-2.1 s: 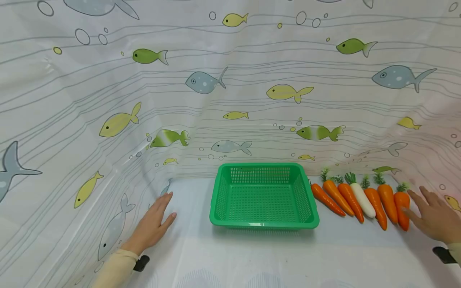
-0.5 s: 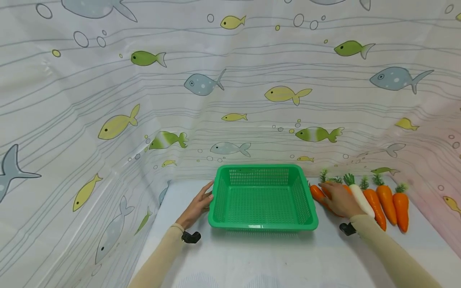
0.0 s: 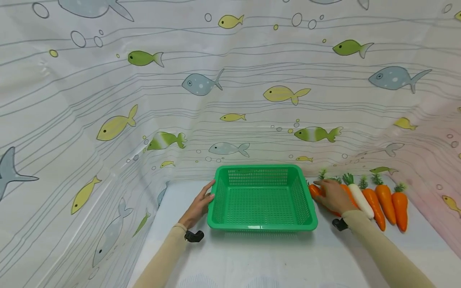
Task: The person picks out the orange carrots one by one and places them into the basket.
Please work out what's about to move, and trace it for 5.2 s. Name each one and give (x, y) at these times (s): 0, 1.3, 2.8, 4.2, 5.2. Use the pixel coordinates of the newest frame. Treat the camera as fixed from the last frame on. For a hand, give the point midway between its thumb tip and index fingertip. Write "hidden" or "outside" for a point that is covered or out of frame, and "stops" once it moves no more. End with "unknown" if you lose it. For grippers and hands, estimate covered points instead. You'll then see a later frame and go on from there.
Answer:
orange carrot: (322, 198) (320, 199) (295, 180) (249, 199) (235, 204)
right hand: (311, 190) (312, 189) (291, 169) (245, 190) (231, 196)

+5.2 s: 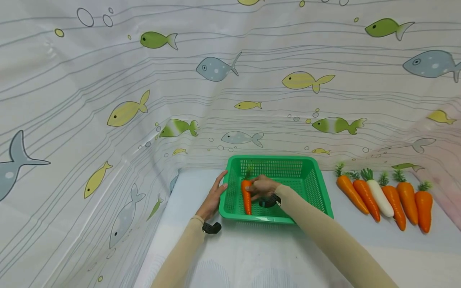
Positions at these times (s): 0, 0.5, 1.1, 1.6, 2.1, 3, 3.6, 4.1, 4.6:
right hand: (243, 187) (242, 187) (240, 188) (241, 188) (240, 188) (252, 181) (291, 156) (331, 166) (340, 177)

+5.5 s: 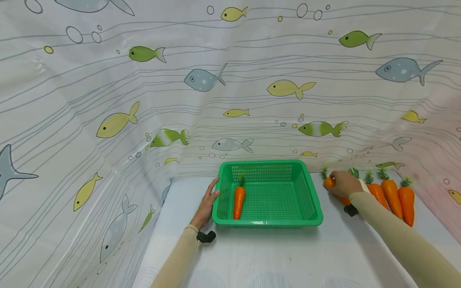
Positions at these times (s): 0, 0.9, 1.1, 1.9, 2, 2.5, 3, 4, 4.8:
light orange carrot: (338, 194) (334, 192) (331, 188) (322, 170) (319, 169) (301, 173) (287, 182) (256, 197) (248, 199)
right hand: (327, 185) (325, 183) (324, 178) (318, 159) (316, 158) (296, 162) (282, 171) (252, 187) (244, 191)

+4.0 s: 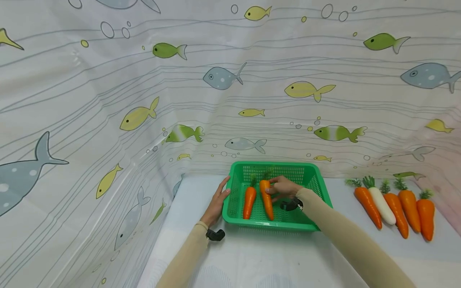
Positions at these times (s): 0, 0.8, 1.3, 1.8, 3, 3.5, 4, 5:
light orange carrot: (267, 198) (259, 200) stops
right hand: (263, 188) (255, 191) (253, 193) (253, 194) (252, 195) (254, 193) (259, 191) (308, 164)

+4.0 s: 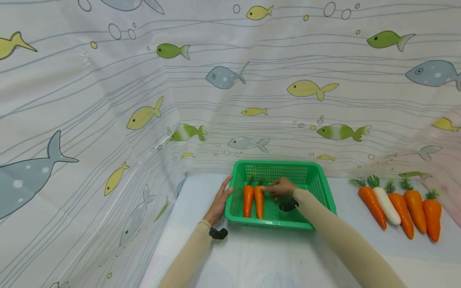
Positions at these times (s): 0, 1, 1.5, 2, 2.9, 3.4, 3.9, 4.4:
right hand: (262, 190) (311, 164) (354, 169) unknown

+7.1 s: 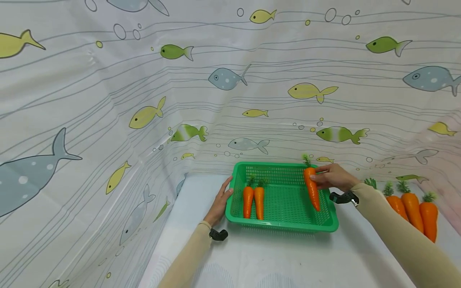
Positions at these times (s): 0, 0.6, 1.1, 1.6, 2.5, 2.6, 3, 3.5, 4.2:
orange carrot: (313, 188) (295, 190) (289, 196) (279, 199) (270, 202) stops
right hand: (308, 175) (291, 179) (285, 183) (277, 188) (265, 197) stops

